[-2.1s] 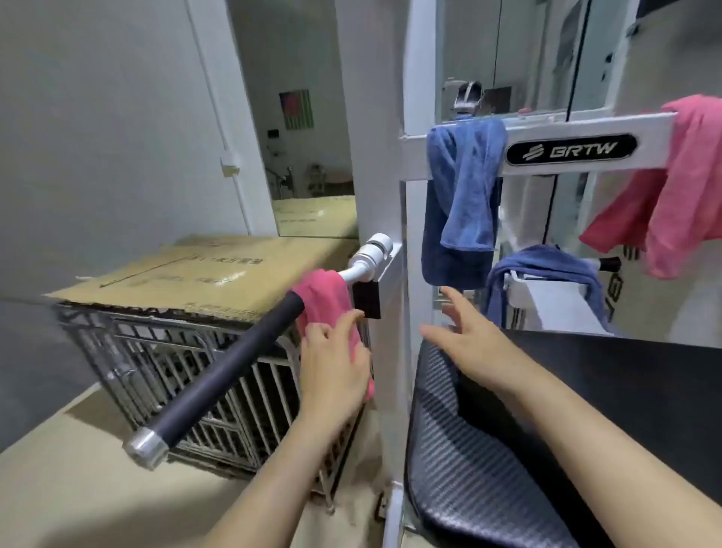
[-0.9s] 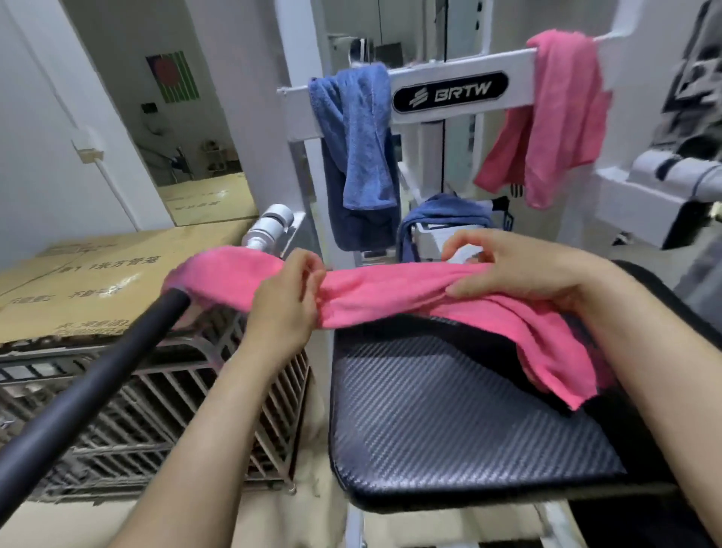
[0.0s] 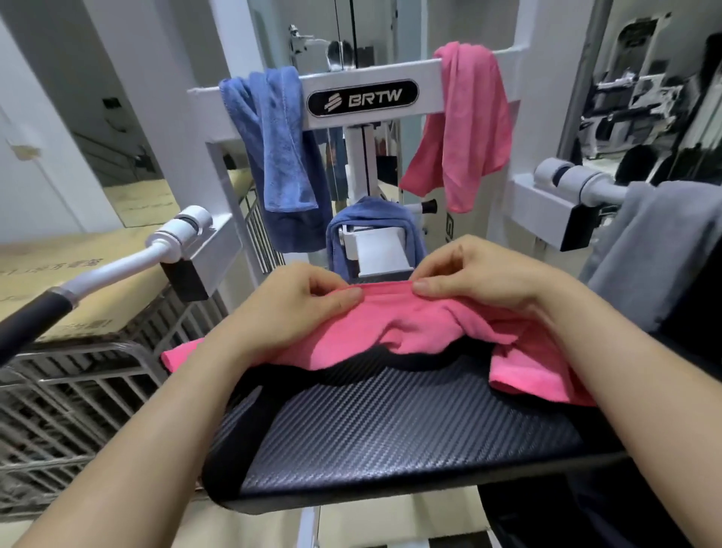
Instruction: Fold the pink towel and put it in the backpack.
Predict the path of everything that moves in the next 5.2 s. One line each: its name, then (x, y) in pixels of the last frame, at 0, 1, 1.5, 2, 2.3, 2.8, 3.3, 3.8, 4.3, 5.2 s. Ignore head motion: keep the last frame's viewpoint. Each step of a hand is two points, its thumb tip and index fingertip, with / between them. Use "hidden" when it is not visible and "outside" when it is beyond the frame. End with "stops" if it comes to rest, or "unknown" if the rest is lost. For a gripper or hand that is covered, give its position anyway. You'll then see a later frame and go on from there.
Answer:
pink towel: (395, 325) (356, 280) (363, 323) (401, 348) (337, 355) (324, 339) (281, 370) (265, 369) (244, 381) (244, 321)
left hand: (365, 298)/(359, 310) (239, 340)/(269, 332) (489, 367)/(466, 321) (519, 410)/(523, 381) (201, 384)/(200, 375) (209, 379)/(185, 330) (162, 365)/(155, 321) (181, 344)/(157, 321) (158, 333)/(184, 321) (154, 256)/(148, 242)
right hand: (412, 293)/(407, 294) (502, 264)/(492, 278) (529, 328)/(507, 302) (528, 264)/(517, 243) (323, 299)/(298, 284) (235, 354)/(208, 340) (224, 341)/(202, 346) (200, 332)/(189, 333) (199, 327)/(186, 331) (341, 329)/(296, 290)

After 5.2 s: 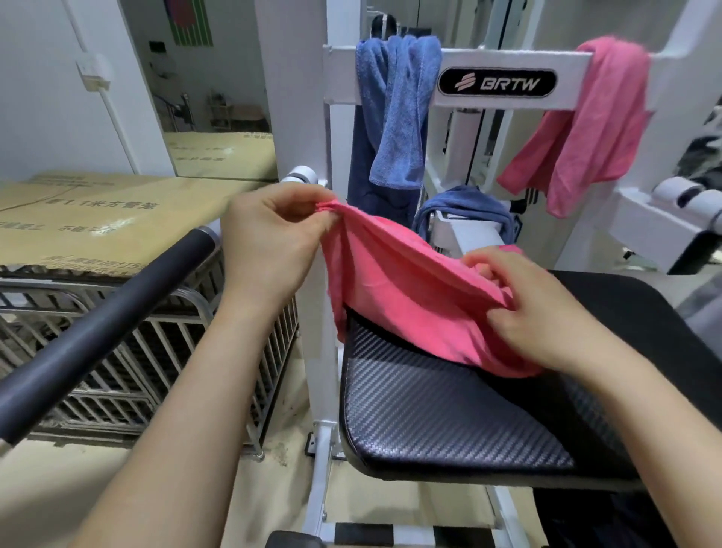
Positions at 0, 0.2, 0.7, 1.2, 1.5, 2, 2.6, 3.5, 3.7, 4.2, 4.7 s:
pink towel: (412, 294) (417, 273) (422, 167) (473, 279) (474, 327) (496, 348) (496, 347) (494, 367) (512, 393) (478, 374) (467, 328)
left hand: (334, 213)/(338, 199) (332, 205)/(342, 191) (318, 118)/(320, 105) (392, 323)/(395, 309) (542, 465)/(550, 464) (365, 321)/(348, 316) (337, 324)/(337, 329) (349, 422)/(367, 416) (379, 429)/(398, 440) (388, 264)/(378, 275) (369, 246)/(367, 235)
right hand: (492, 318)/(449, 271) (562, 302)/(540, 306) (541, 102)/(523, 77) (574, 282)/(564, 277) (632, 301)/(621, 292) (547, 468)/(542, 420) (519, 463)/(523, 460) outside/(670, 445) outside/(683, 443) (559, 268)/(562, 280) (549, 238)/(563, 232)

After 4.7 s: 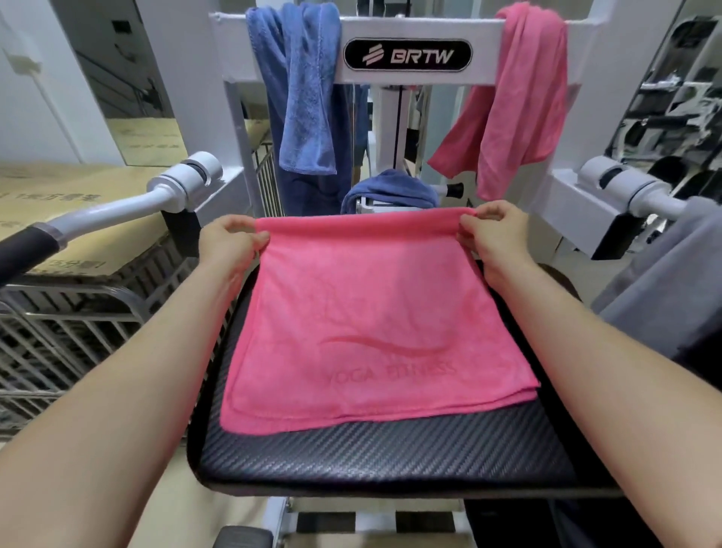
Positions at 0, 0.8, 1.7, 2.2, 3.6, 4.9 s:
pink towel: (372, 322) (370, 364) (385, 358) (453, 357) (301, 378) (293, 320)
left hand: (269, 237)/(261, 226) (217, 422)/(227, 409) (302, 315)/(274, 315) (421, 402)/(443, 326) (265, 437)/(280, 400) (292, 265)/(290, 248)
right hand: (460, 224)/(470, 217) (546, 401)/(517, 402) (470, 323)/(488, 310) (461, 239)/(459, 217) (269, 363)/(285, 302) (311, 291)/(309, 273)

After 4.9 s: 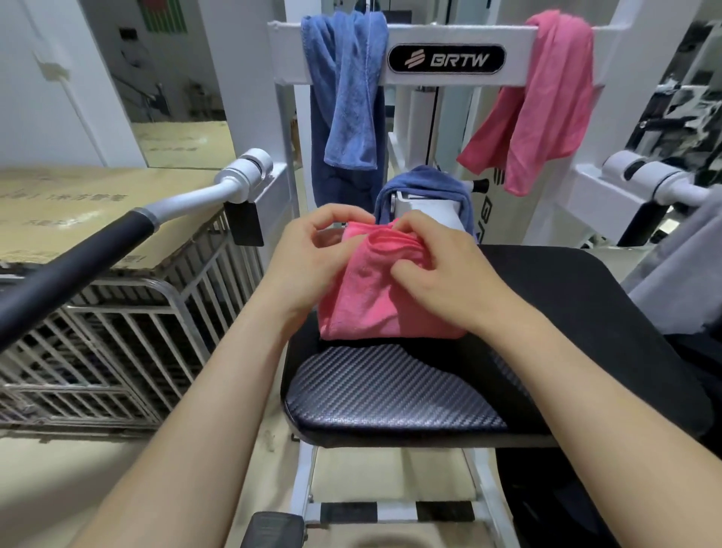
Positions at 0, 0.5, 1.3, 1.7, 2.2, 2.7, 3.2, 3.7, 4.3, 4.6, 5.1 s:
pink towel: (378, 288) (377, 293) (348, 288) (347, 283) (346, 287) (342, 288) (361, 284) (425, 301) (684, 368) (701, 438) (615, 495)
black backpack: (575, 492) (575, 492) (575, 492) (575, 492) (575, 492) (575, 492) (575, 492) (575, 492) (575, 492) outside (703, 474)
left hand: (378, 240)/(376, 225) (371, 244)/(368, 213) (306, 230)/(298, 212) (342, 246)/(321, 231) (300, 279)/(313, 250) (300, 296)/(301, 285) (318, 320)/(325, 286) (401, 259)/(411, 251) (666, 398)/(679, 464) (580, 518)/(571, 497) (588, 531)/(573, 479)
right hand: (396, 262)/(389, 247) (369, 256)/(360, 229) (369, 245)/(379, 235) (387, 251)/(381, 207) (385, 277)/(389, 235) (386, 268)/(387, 261) (395, 268)/(407, 252) (467, 257)/(435, 257) outside outside (672, 495)/(656, 495)

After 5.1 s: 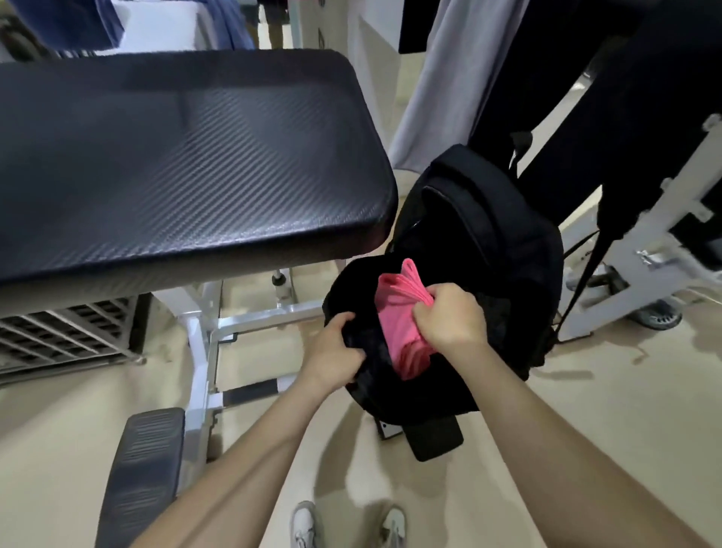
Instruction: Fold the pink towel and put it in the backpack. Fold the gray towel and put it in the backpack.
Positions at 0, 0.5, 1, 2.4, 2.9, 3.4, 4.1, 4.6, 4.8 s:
pink towel: (404, 320) (386, 312) (404, 314) (414, 301) stops
gray towel: (457, 79) (457, 79) (457, 79) (457, 79) outside (472, 14) (130, 152) (65, 192) (80, 203)
black backpack: (457, 282) (453, 279) (466, 288) (397, 303) stops
left hand: (357, 353)/(358, 313) (334, 351)/(344, 308) (341, 357)/(354, 332) (289, 116)/(352, 127) (366, 29)/(403, 24) (472, 15)/outside outside outside outside
right hand: (425, 306)/(417, 310) (390, 340)/(391, 336) (387, 334)/(395, 325) (379, 101)/(356, 66) outside outside outside outside outside

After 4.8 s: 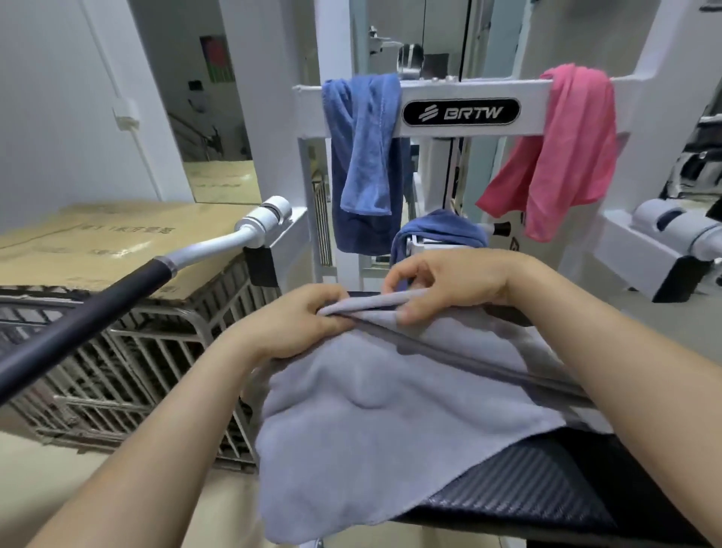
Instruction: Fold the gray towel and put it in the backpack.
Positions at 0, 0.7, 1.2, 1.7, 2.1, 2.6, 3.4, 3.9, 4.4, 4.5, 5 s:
gray towel: (395, 401) (384, 318) (401, 386) (363, 374) (432, 361) (414, 348) (427, 354) (434, 402) (412, 408) (410, 417) (441, 415)
left hand: (353, 321)/(351, 324) (335, 341)/(353, 309) (345, 428)/(376, 461) (490, 383)/(481, 368) (457, 348)/(477, 324) (559, 463)/(556, 429) (655, 452)/(624, 476) (331, 440)/(298, 418) (259, 485)/(244, 448) (259, 480)/(246, 457) (294, 466)/(270, 435)
right hand: (390, 320)/(390, 310) (438, 305)/(427, 307) (458, 332)/(452, 343) (467, 297)/(468, 301) (510, 221)/(502, 217) (591, 304)/(564, 279) (711, 355)/(691, 352) (491, 382)/(478, 370) (323, 396)/(322, 374) (331, 430)/(304, 387) (285, 469)/(284, 473)

